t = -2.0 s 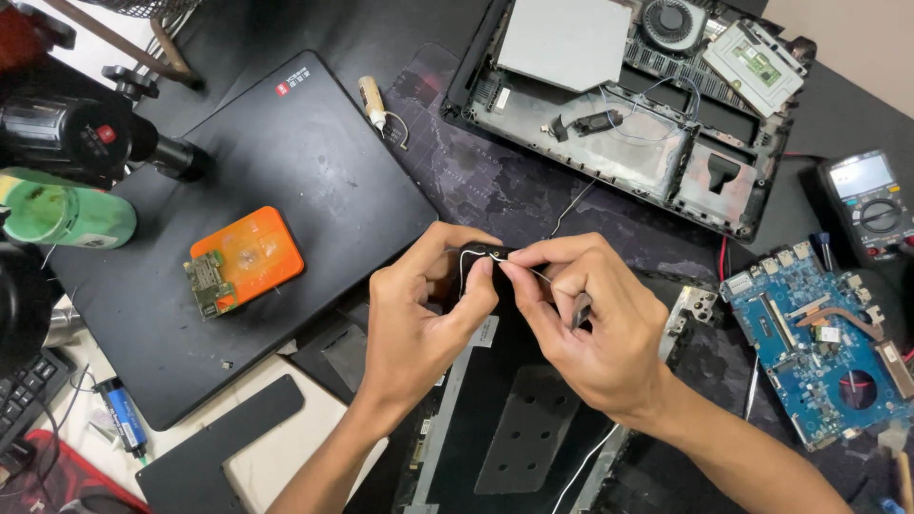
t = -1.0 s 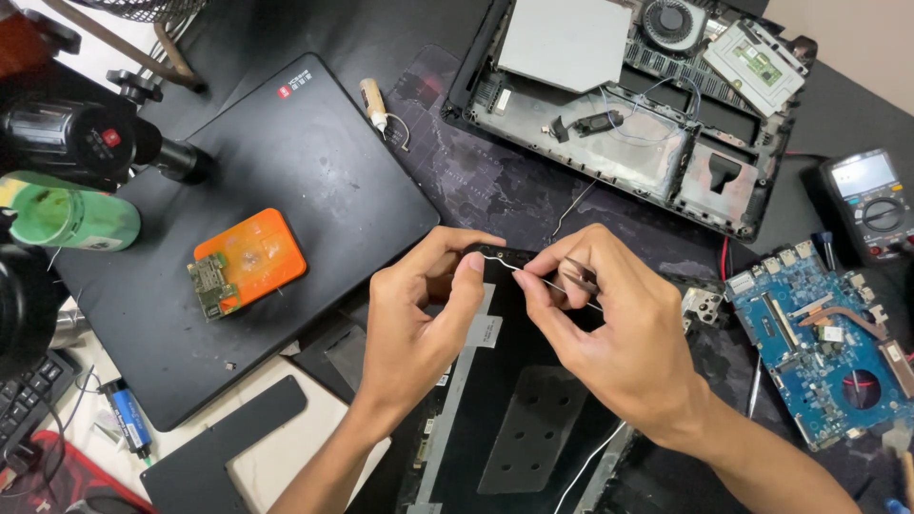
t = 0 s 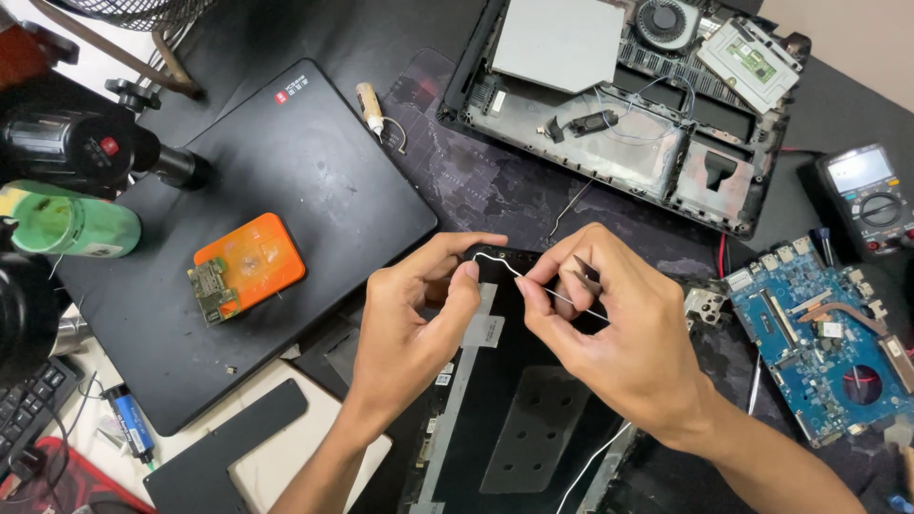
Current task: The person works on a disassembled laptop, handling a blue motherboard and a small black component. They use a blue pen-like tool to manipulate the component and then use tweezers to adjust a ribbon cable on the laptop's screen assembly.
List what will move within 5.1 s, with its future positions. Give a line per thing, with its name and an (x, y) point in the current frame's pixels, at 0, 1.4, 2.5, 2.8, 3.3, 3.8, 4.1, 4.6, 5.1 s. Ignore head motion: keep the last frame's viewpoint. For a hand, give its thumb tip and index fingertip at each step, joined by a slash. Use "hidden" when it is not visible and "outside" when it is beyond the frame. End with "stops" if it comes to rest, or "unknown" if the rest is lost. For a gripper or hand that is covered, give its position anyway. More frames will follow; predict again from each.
black laptop screen back cover: (533, 427) (531, 437) (528, 440) (531, 444) (528, 443) (535, 448) (533, 411) (542, 390) (539, 391)
thin white antenna wire: (558, 296) (550, 280) (551, 282) (563, 281) (570, 302) (580, 300) (547, 244) (640, 300) (640, 300)
metal tweezers: (587, 274) (582, 304) (595, 290) (606, 281) (579, 269) (584, 250) (589, 204) (713, 179) (635, 279)
left hand: (476, 268)/(498, 241) (482, 270)/(483, 259) (481, 271)/(465, 262) (487, 276)/(485, 256) (490, 285)/(479, 266) (501, 281)/(483, 270) (487, 240)/(472, 233) (543, 224)/(512, 203) (467, 381)/(433, 334)
right hand: (528, 287)/(547, 272) (525, 274)/(572, 299) (516, 291)/(537, 276) (527, 279)/(591, 302) (532, 302)/(576, 288) (528, 291)/(576, 270) (569, 264)/(617, 234) (676, 213)/(726, 206) (610, 327)/(647, 265)

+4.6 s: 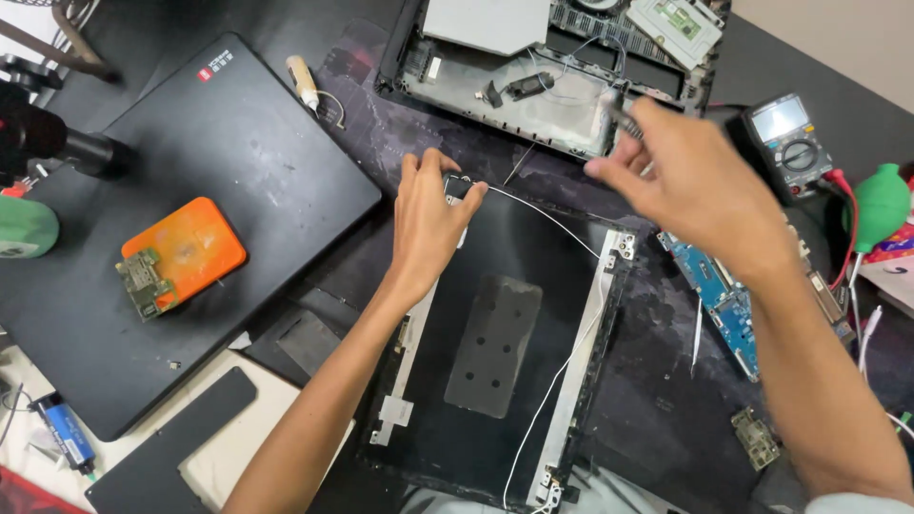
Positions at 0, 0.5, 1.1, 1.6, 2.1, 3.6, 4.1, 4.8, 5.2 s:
black laptop screen back cover: (494, 346) (491, 346) (452, 319) (465, 322) (473, 327) (473, 311) stops
metal tweezers: (626, 121) (570, 228) (576, 243) (560, 255) (538, 286) (905, 97) (875, 92) (846, 88) outside
laptop bottom chassis with fan: (557, 60) (557, 60) (557, 60) (557, 60) (557, 60) (617, 7) outside (431, 88) (457, 121)
black LCD panel: hidden hidden hidden hidden hidden (647, 145) (606, 121) (720, 28) outside
left hand: (481, 185)/(449, 167) (419, 343)/(382, 302) (372, 282)/(356, 246) (305, 291)/(311, 275) (381, 315)/(372, 287) (397, 52)/(416, 49) (304, 30)/(325, 25) (234, 169)/(255, 153) (266, 186)/(283, 171)
right hand: (596, 157)/(640, 147) (550, 277)/(580, 215) (554, 297)/(604, 261) (550, 277)/(581, 252) (540, 299)/(549, 279) (829, 89)/(890, 73) (678, 113)/(703, 104) (807, 66)/(854, 69) outside

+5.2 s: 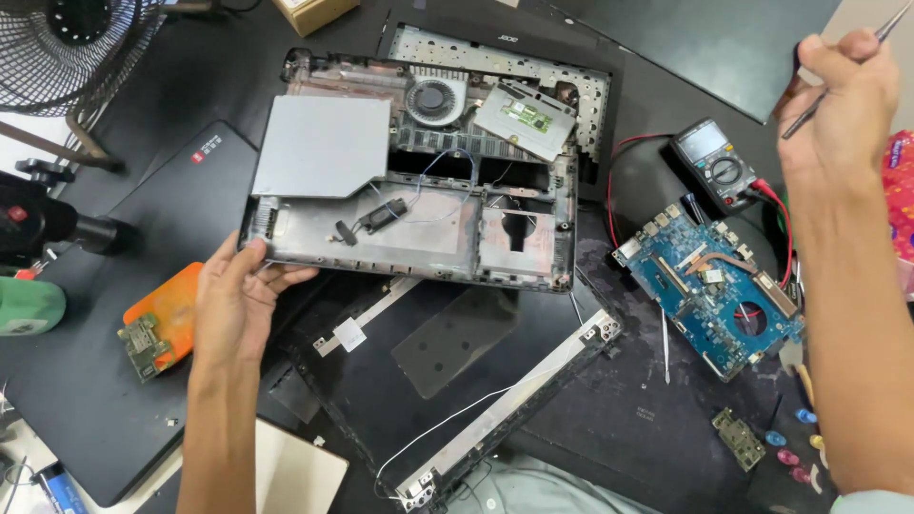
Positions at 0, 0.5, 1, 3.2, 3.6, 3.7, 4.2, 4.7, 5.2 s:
metal tweezers: (835, 83) (676, 151) (735, 129) hidden hidden (748, 268) (508, 247) (490, 313) (511, 218)
laptop bottom chassis with fan: (421, 171) (472, 219) (470, 194) (540, 172) (543, 187) (539, 187) (531, 189) stops
black LCD panel: (700, 40) (474, 122) (473, 96) (539, 106) (539, 122) (535, 125) (522, 131) stops
gray display cable: hidden hidden hidden hidden (683, 248) (584, 267) (436, 369) (442, 348) (435, 280)
left hand: (257, 240)/(272, 227) (317, 214)/(333, 201) (299, 188)/(318, 172) (405, 166)/(416, 156) (417, 172)/(431, 166) (411, 168)/(429, 168) (278, 260)/(296, 238) (327, 369)/(323, 339) (372, 383)/(385, 376)
right hand: (805, 50)/(852, 57) (632, 140)/(675, 142) (678, 128)/(720, 116) unknown

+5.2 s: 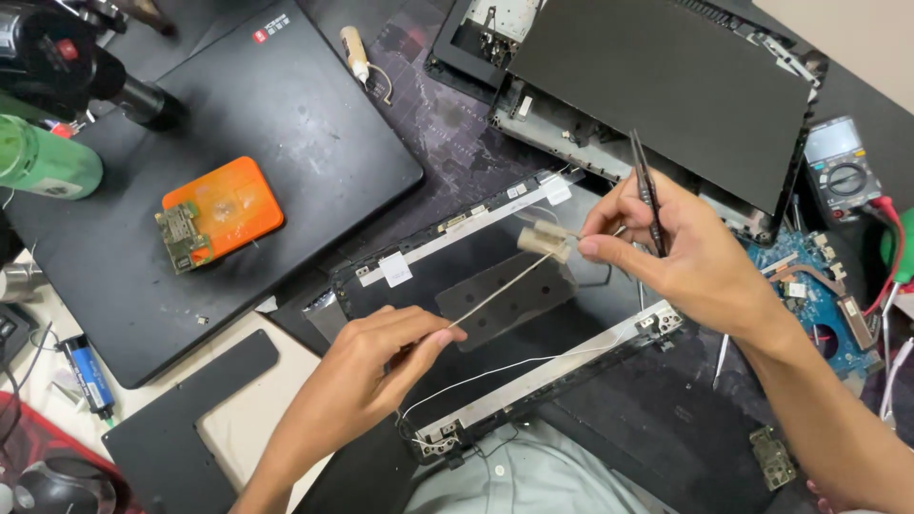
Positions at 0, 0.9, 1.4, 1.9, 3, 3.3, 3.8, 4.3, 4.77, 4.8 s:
metal tweezers: (647, 193) (688, 316) (620, 249) (549, 153) (528, 200) (534, 202) (545, 177) (542, 181) (533, 206) (530, 207)
gray display cable: (544, 243) (522, 284) (590, 381) (583, 383) (581, 354) (584, 344) (581, 336) stops
left hand: (443, 336)/(454, 330) (306, 168)/(320, 135) (432, 375)/(482, 341) (474, 269)/(470, 249) (427, 224)/(420, 220) (428, 232)/(419, 224) stops
right hand: (591, 245)/(647, 230) (656, 351)/(656, 329) (585, 287)/(617, 267) (567, 162)/(557, 194) (526, 178)/(510, 174) (518, 193)/(514, 174) (521, 186)/(513, 179) (516, 191)/(520, 183) (503, 211)/(510, 198) (502, 213)/(511, 200)

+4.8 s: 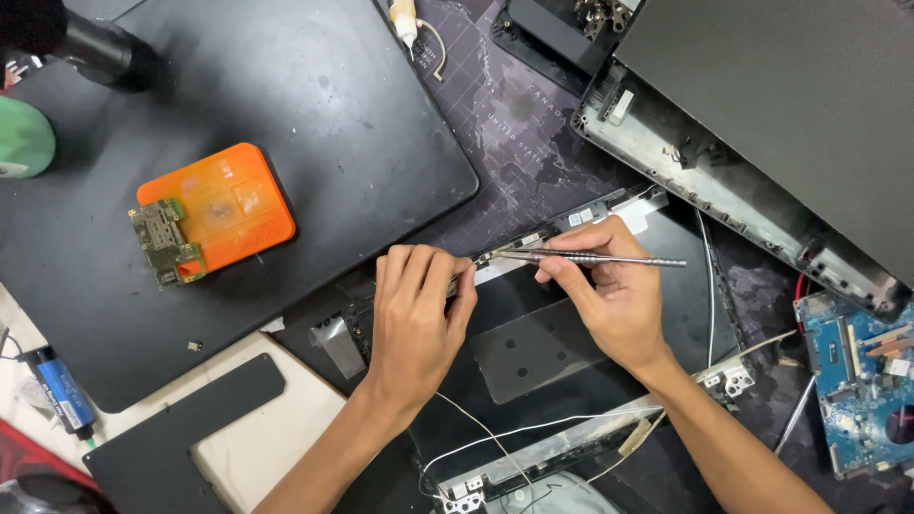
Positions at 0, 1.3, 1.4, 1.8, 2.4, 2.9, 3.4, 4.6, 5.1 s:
metal tweezers: (590, 258) (584, 268) (582, 267) (577, 269) (575, 281) (556, 296) (557, 295) (575, 256) (524, 257)
left hand: (471, 277)/(463, 269) (474, 274)/(460, 273) (473, 274)/(461, 273) (473, 273)/(462, 270) (474, 267)/(464, 269) (473, 265)/(463, 267) (475, 264)/(465, 269) (459, 275)/(452, 267) (450, 294)/(443, 284)
right hand: (554, 259)/(567, 245) (543, 272)/(554, 257) (543, 271)/(553, 256) (539, 270)/(549, 260) (535, 282)/(556, 266) (520, 295)/(545, 280) (519, 292)/(545, 281) (532, 269)/(535, 246) (479, 316)/(516, 267)

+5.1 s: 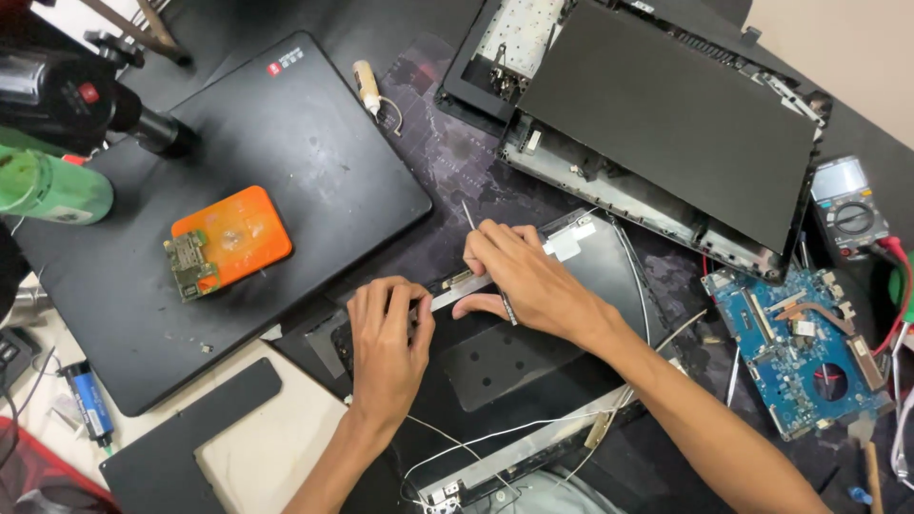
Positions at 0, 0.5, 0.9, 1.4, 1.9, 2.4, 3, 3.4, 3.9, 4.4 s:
black laptop screen back cover: (508, 363) (497, 379) (504, 370) (510, 377) (515, 377) stops
metal tweezers: (490, 266) (486, 282) (530, 269) (539, 275) (544, 284) stops
gray display cable: (598, 430) (592, 446) (585, 450) (589, 450) stops
left hand: (429, 306)/(422, 296) (432, 320)/(425, 308) (441, 326)/(432, 303) (437, 332)/(430, 308) (450, 318)/(441, 307) stops
right hand: (455, 321)/(484, 274) (450, 327)/(471, 282) (472, 316)/(517, 287) (477, 323)/(520, 297) (480, 327)/(523, 304) (481, 332)/(527, 311) stops

